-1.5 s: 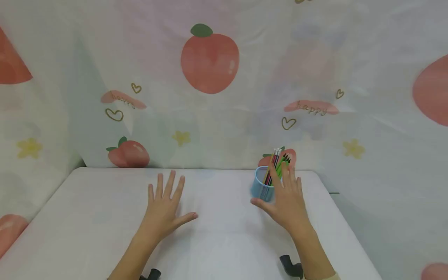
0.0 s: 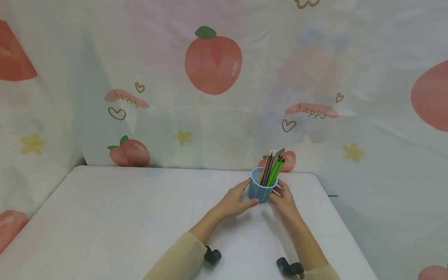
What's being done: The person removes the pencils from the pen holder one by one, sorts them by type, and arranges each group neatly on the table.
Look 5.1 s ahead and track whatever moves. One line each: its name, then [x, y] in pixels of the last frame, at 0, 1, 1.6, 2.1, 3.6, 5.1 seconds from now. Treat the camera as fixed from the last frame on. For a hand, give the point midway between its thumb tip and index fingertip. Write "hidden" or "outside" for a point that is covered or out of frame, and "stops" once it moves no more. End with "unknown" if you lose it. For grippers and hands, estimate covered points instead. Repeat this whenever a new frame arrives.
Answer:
blue pen holder: [262, 186] [244, 199] [227, 208] [220, 211] [210, 221] [210, 220]
left hand: [263, 188] [243, 207] [224, 214] [217, 217] [213, 214] [213, 213]
right hand: [278, 184] [256, 194] [238, 202] [232, 206] [223, 193] [250, 175]

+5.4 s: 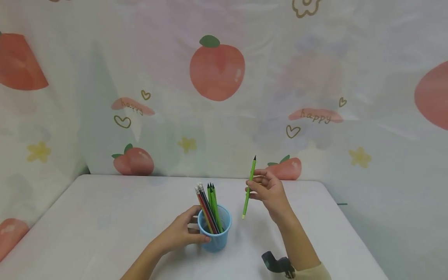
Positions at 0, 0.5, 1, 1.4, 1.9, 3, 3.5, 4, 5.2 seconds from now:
green pencil: [249, 187] [249, 195] [247, 206] [245, 209] [247, 214] stops
right hand: [257, 178] [256, 185] [252, 193] [251, 198] [253, 202] [250, 199] [230, 195] [219, 204] [227, 204]

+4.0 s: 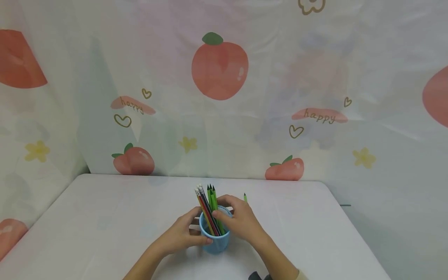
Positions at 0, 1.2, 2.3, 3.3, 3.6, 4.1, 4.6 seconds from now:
green pencil: hidden [224, 209] [225, 207] [233, 197] [238, 194] [242, 194] [250, 193]
right hand: [221, 206] [229, 205] [231, 200] [241, 190] [245, 186] [248, 185] [256, 180]

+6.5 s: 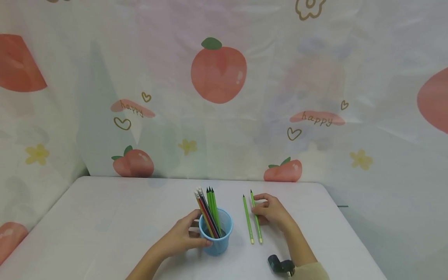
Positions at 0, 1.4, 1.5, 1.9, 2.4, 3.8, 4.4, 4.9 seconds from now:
green pencil: hidden hidden hidden hidden [218, 213] [234, 200] [238, 197] [239, 197]
right hand: [261, 204] [251, 199] [247, 197] [227, 200] [224, 206] [242, 190] [247, 186] [248, 185]

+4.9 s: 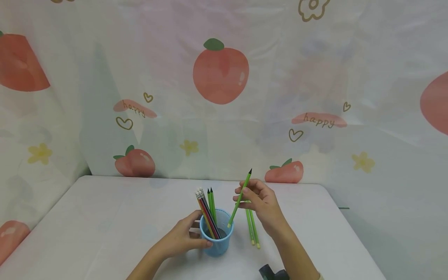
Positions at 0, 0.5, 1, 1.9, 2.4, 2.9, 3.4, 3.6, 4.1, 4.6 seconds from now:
green pencil: [240, 198] [241, 197] [247, 195] [257, 200] [261, 211] [262, 222] [257, 224] stops
right hand: [249, 187] [249, 187] [255, 184] [262, 188] [265, 196] [266, 206] [266, 208] [264, 205] [242, 197] [222, 203]

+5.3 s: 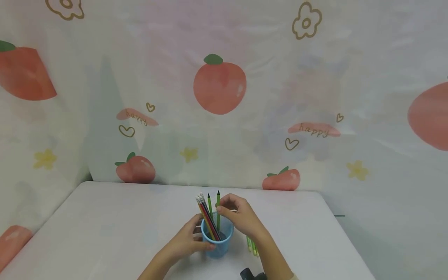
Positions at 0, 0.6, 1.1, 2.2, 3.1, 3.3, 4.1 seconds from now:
green pencil: [218, 213] [241, 196] [248, 196] [250, 197] [252, 201] stops
right hand: [226, 206] [250, 192] [256, 190] [256, 189] [258, 193] stops

